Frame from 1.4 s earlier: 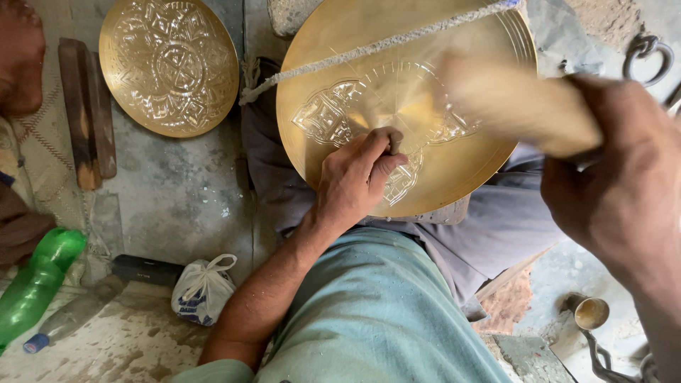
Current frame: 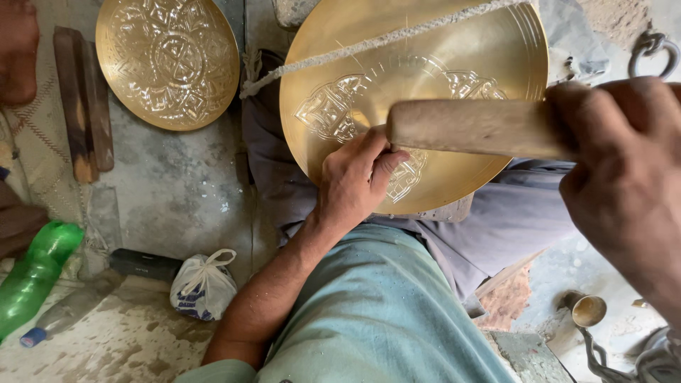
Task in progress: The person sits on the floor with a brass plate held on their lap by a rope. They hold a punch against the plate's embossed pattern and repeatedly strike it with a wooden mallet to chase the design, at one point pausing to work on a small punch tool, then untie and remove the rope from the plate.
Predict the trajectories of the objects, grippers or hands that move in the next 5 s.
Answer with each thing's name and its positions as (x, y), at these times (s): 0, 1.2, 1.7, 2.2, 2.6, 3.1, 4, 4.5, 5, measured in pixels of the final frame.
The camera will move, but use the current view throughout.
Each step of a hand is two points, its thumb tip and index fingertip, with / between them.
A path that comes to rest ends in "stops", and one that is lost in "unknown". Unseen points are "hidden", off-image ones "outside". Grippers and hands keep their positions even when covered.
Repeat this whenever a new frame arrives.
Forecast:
wooden mallet: (505, 128) (489, 97) (493, 120) (508, 68) (485, 112) (481, 116) (452, 116) (465, 122) (456, 124)
left hand: (406, 153)/(395, 137) (404, 152)/(391, 139) (404, 152)/(389, 144) (402, 152)/(387, 139) (401, 153)/(383, 146) (399, 156)/(382, 149) (396, 156)/(380, 150) (393, 158)/(378, 153) (391, 160)/(377, 152)
right hand: (567, 140)/(563, 89) (561, 142)/(569, 82) (572, 128)/(549, 87) (566, 126)/(551, 84) (549, 125)/(542, 73) (557, 123)/(536, 81) (544, 120)/(517, 82) (528, 123)/(519, 89) (515, 128)/(502, 94)

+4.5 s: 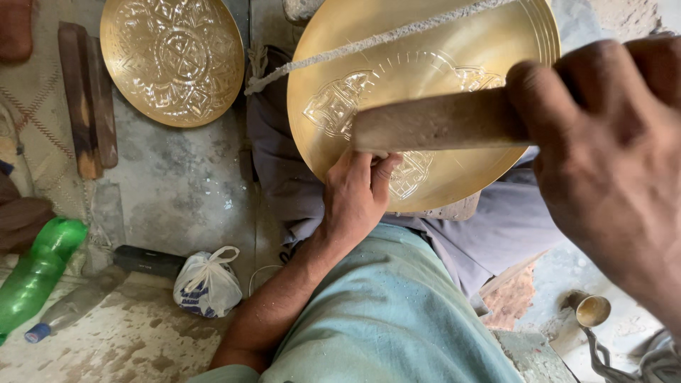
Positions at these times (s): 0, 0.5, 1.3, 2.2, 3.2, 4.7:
large brass plate: (422, 88) (422, 88) (422, 88) (422, 88) (422, 88) (370, 88)
wooden mallet: (473, 119) (462, 121) (514, 72) (641, 157) (563, 206) (450, 261)
small metal punch: hidden hidden (399, 135) (263, 134) hidden (265, 79)
white rope: (385, 37) (385, 37) (385, 37) (385, 37) (385, 37) (366, 60)
left hand: (398, 156)/(383, 151) (396, 158)/(382, 150) (415, 156)/(403, 142) (293, 137)/(280, 132) (280, 48)/(243, 17) (280, 94)/(270, 77)
right hand: (538, 120)/(530, 86) (524, 126)/(512, 91) (534, 129)/(562, 88) (560, 187)/(591, 177) (499, 201)/(503, 198) outside

